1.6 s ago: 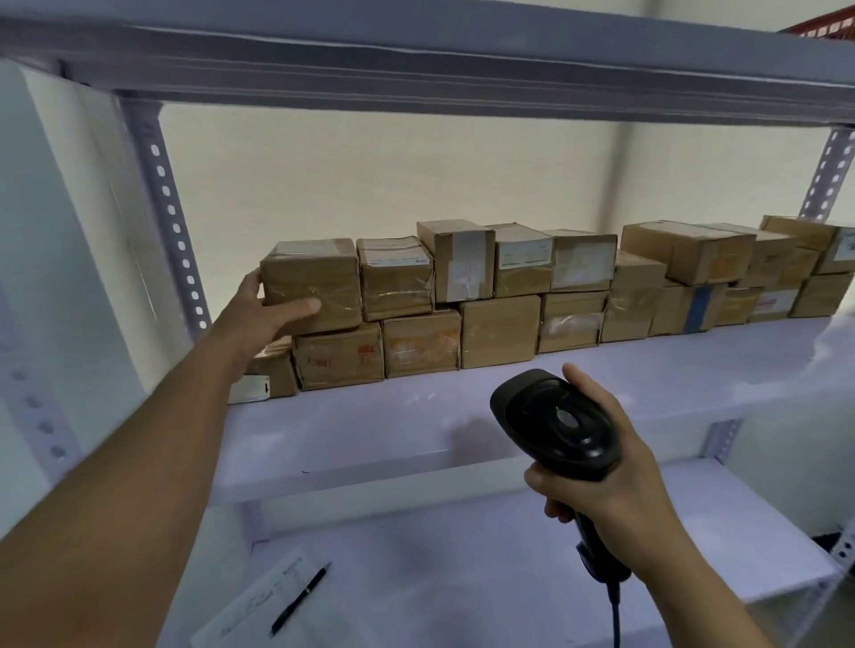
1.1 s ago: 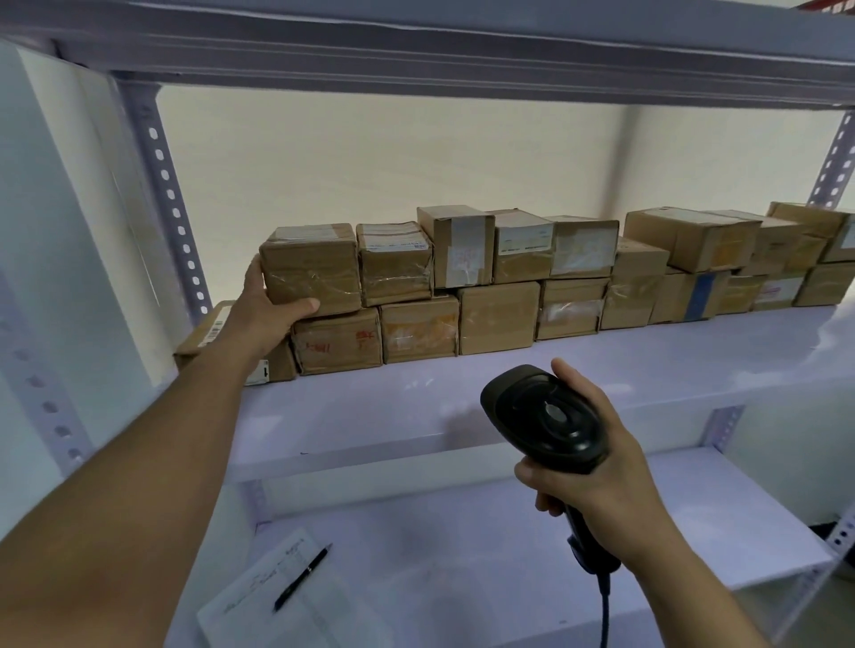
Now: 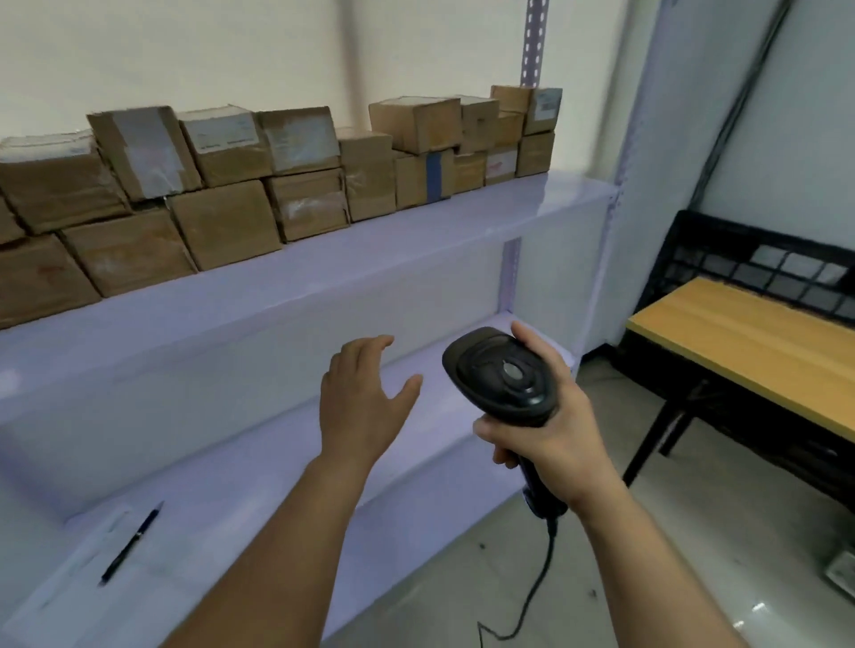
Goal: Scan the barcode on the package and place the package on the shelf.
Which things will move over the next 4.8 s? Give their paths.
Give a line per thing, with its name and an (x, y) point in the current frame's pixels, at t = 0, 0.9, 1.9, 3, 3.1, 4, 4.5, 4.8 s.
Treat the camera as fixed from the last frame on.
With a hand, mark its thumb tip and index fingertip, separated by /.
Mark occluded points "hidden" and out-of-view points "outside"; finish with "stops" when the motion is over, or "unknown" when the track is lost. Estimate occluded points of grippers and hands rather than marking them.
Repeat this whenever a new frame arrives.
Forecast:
black handheld barcode scanner: (505, 387) outside outside outside outside outside outside outside
left hand: (416, 372)/(387, 337) outside outside outside outside outside outside outside
right hand: (475, 428)/(507, 328) outside outside outside outside outside outside outside

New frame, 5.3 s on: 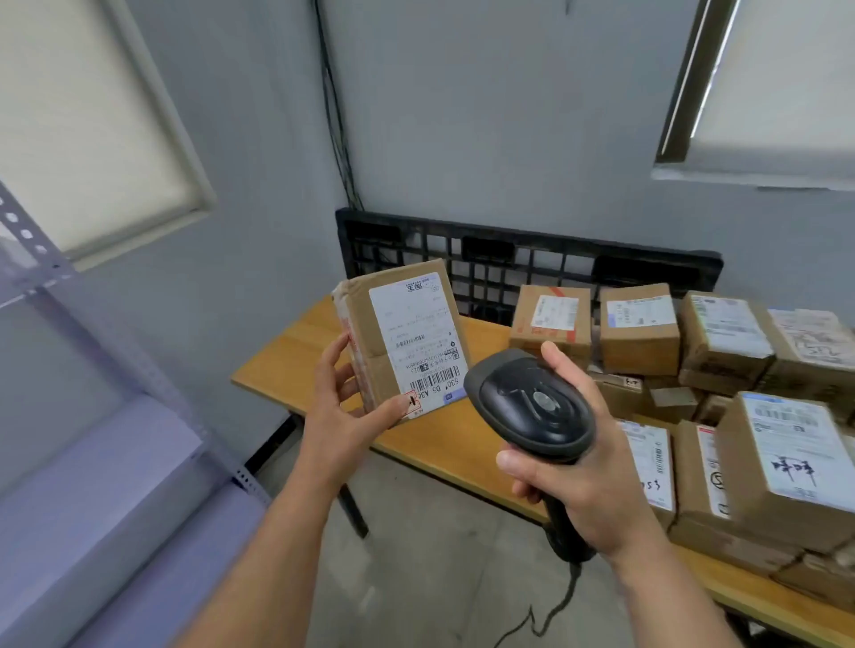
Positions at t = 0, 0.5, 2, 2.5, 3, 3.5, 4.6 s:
black handheld barcode scanner: (534, 414) (313, 520) hidden hidden hidden hidden hidden
cardboard box with white label and red-printed white tape: (403, 341) (39, 559) hidden hidden hidden hidden hidden
left hand: (416, 403)/(355, 327) (187, 553)/(105, 483) unknown
right hand: (492, 467)/(537, 345) (267, 602)/(304, 433) unknown

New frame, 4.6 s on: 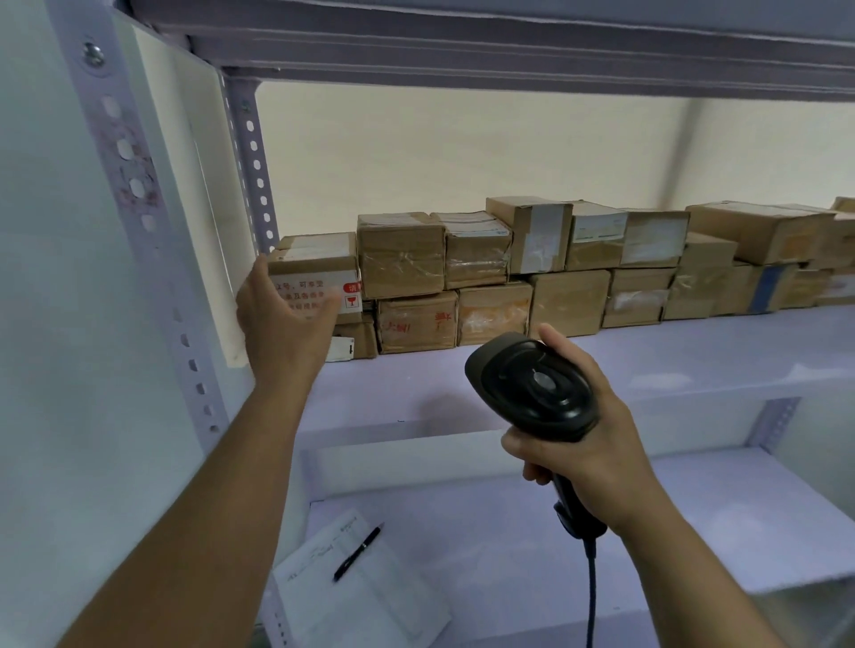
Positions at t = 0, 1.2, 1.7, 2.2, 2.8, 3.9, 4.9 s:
black handheld barcode scanner: (537, 398) outside outside hidden hidden hidden hidden
left hand: (332, 288)/(267, 253) outside outside outside outside unknown
right hand: (506, 447)/(533, 330) outside outside unknown

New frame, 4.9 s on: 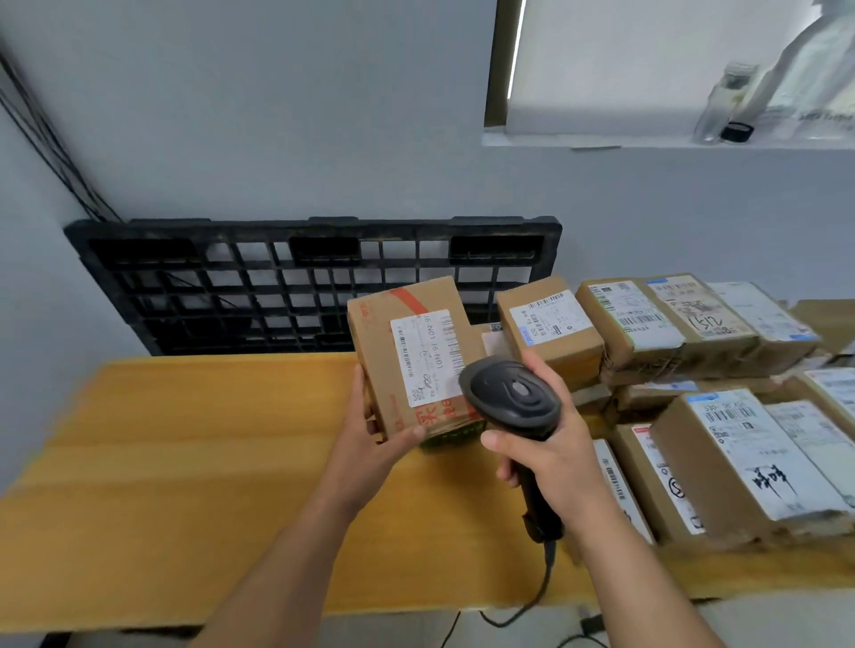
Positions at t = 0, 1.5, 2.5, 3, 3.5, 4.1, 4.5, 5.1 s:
black handheld barcode scanner: (514, 406) outside hidden hidden hidden hidden hidden outside
flat cardboard box with orange-red stripe: (417, 358) outside hidden hidden hidden hidden hidden hidden
left hand: (424, 426)/(364, 354) outside unknown
right hand: (481, 441)/(517, 353) outside unknown

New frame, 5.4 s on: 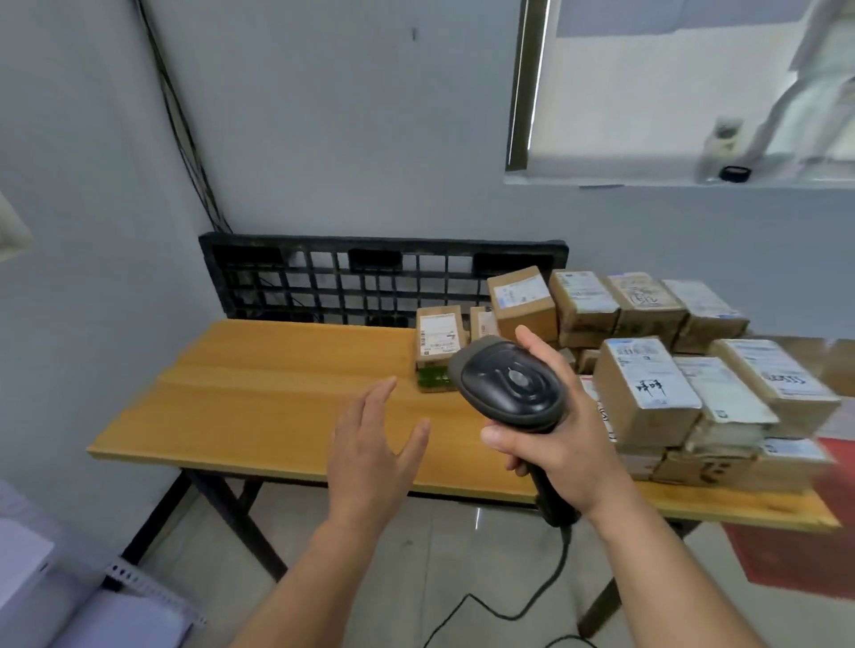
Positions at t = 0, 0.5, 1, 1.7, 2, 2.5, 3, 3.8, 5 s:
black handheld barcode scanner: (513, 394) (713, 412) (733, 383) (709, 384) (708, 364) (715, 374) (754, 411) (531, 369) outside
cardboard box with black handwriting on blue-cornered label: (647, 387) (647, 387) (647, 374) (636, 366) (604, 342) (563, 339) (569, 347) (390, 331) outside
left hand: (423, 421)/(392, 377) (589, 399)/(559, 351) (641, 367)/(607, 333) (642, 381)/(605, 337) (624, 386)/(562, 304) (591, 397)/(522, 300) (590, 408)/(521, 304) (409, 385)/(342, 310) outside
right hand: (478, 437)/(511, 328) (671, 443)/(722, 351) (691, 408)/(745, 337) (672, 402)/(721, 342) (665, 388)/(712, 315) (674, 407)/(707, 310) (717, 451)/(738, 338) (489, 417)/(521, 297) outside

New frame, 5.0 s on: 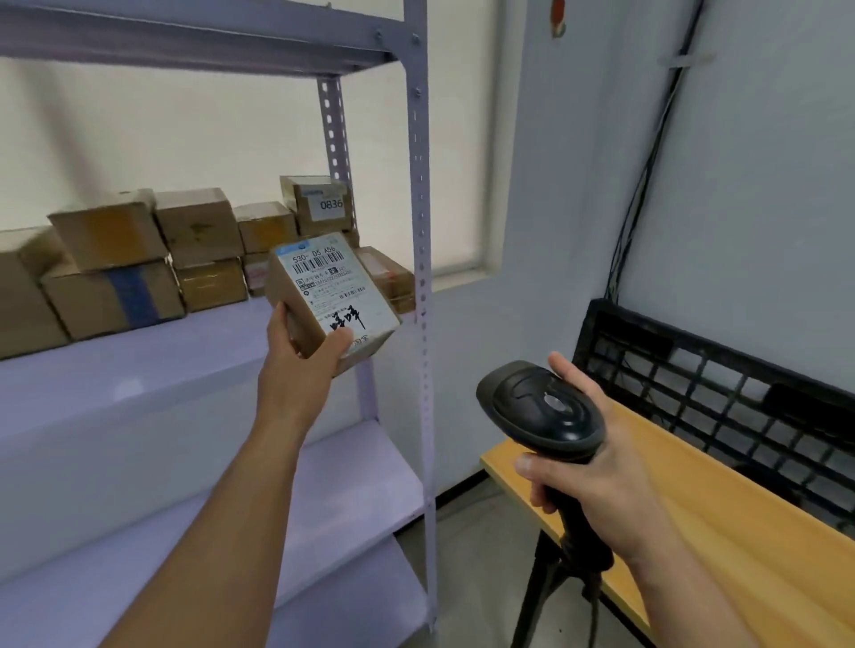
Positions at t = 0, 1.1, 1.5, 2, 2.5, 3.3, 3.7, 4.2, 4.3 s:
black handheld barcode scanner: (546, 422) (507, 390) (534, 392) (546, 390) (628, 432) outside hidden outside outside
cardboard box with black handwriting on blue-cornered label: (331, 299) (316, 214) (375, 231) (376, 231) (373, 231) hidden hidden hidden hidden
left hand: (341, 328)/(287, 299) (311, 202)/(303, 209) (361, 198)/(340, 207) (389, 244)/(348, 202) (443, 317)/(387, 271) outside outside outside outside
right hand: (512, 470)/(544, 359) (481, 435)/(501, 338) (506, 440)/(532, 341) (514, 433)/(544, 338) (583, 480)/(630, 366) outside unknown

